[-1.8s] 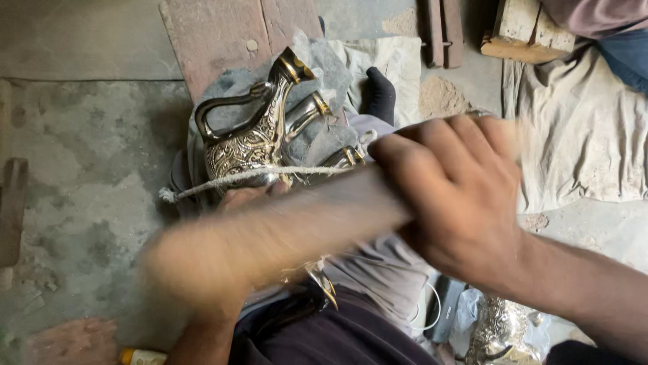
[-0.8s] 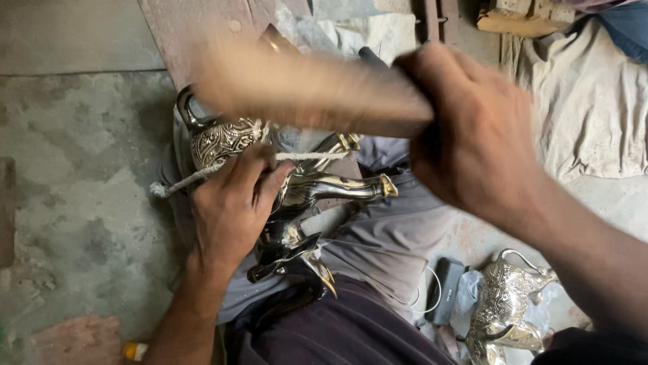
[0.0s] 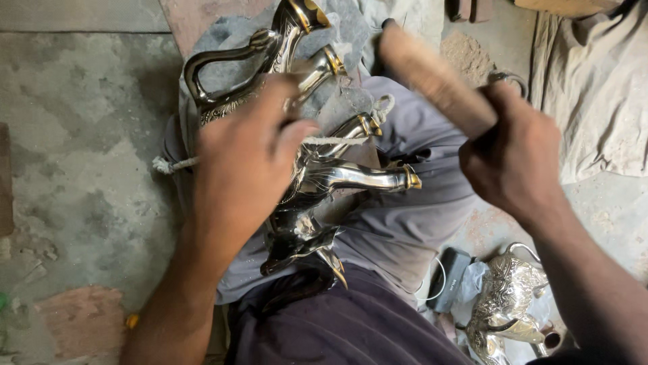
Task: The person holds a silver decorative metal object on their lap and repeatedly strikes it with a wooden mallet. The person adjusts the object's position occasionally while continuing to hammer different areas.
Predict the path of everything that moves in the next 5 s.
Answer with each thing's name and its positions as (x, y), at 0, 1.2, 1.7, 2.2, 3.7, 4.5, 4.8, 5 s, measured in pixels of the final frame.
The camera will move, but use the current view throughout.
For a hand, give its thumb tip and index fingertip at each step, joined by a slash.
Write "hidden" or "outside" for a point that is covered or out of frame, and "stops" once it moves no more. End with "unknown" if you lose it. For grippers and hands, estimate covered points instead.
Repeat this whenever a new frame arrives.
wooden mallet stick: (466, 104) (423, 53) (448, 135) (419, 70) (490, 76) (503, 62) (479, 112) (472, 142)
small metal chisel: (289, 104) (277, 136) (258, 198) (274, 153) (294, 155) (318, 114) (346, 121) (356, 139)
left hand: (313, 123)/(300, 92) (298, 153)/(275, 130) (283, 171)/(257, 161) (300, 161)/(278, 136) (305, 170)/(292, 149) (329, 139)/(312, 106) (330, 137)/(336, 122) (331, 142)/(362, 125)
right hand: (477, 135)/(476, 103) (449, 66)/(442, 43) (400, 111)/(421, 93) (450, 117)/(442, 66) (454, 125)/(477, 87) (480, 123)/(501, 77) (459, 160)/(467, 107) (445, 189)/(450, 152)

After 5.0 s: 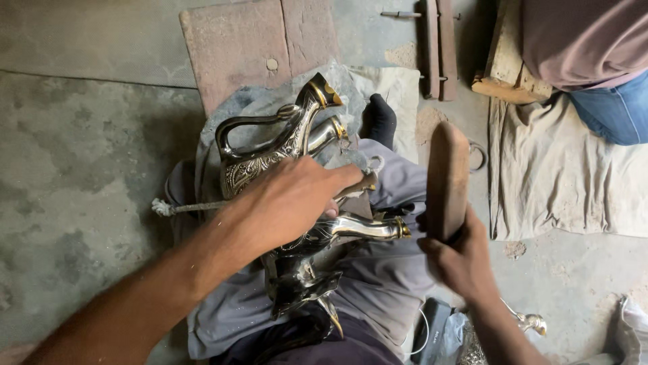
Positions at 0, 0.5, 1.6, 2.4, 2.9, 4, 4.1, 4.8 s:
wooden mallet stick: (448, 198) (410, 194) (422, 207) (383, 275) (425, 213) (434, 206) (435, 200) (430, 218)
small metal chisel: (349, 191) (314, 184) (318, 195) (337, 229) (247, 240) (295, 201) (303, 184) (328, 197)
left hand: (327, 192)/(355, 178) (302, 198)/(311, 178) (309, 216)/(316, 185) (315, 223)/(338, 221) (276, 231)/(242, 225) (310, 219)/(305, 190) (314, 207)/(312, 162) (321, 205)/(324, 186)
right hand: (426, 239)/(429, 206) (425, 217)/(427, 178) (414, 239)/(428, 211) (381, 305)/(393, 273) (442, 227)/(454, 197) (451, 213)/(442, 193) (448, 227)/(446, 193) (449, 234)/(439, 203)

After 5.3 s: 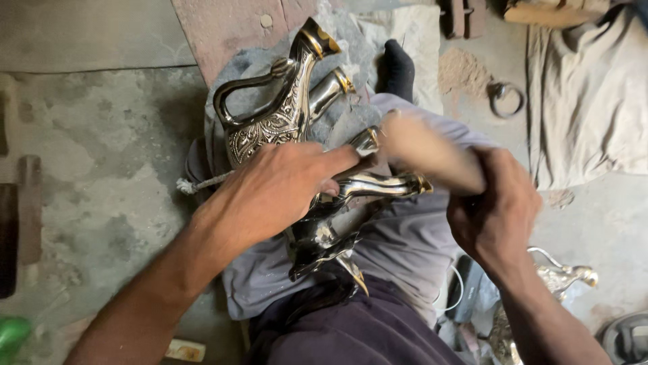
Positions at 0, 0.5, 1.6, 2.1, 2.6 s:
wooden mallet stick: (454, 167) (439, 157) (475, 115) (471, 190) (469, 185)
small metal chisel: (349, 169) (285, 210) (334, 161) (366, 171) (332, 157)
left hand: (320, 171)/(353, 157) (309, 190)/(298, 177) (330, 184)/(334, 156) (339, 168)/(366, 157) (344, 176)/(347, 151)
right hand: (460, 190)/(469, 156) (464, 138)/(458, 116) (480, 148)/(488, 112) (463, 211)/(476, 184) (473, 210)/(482, 183)

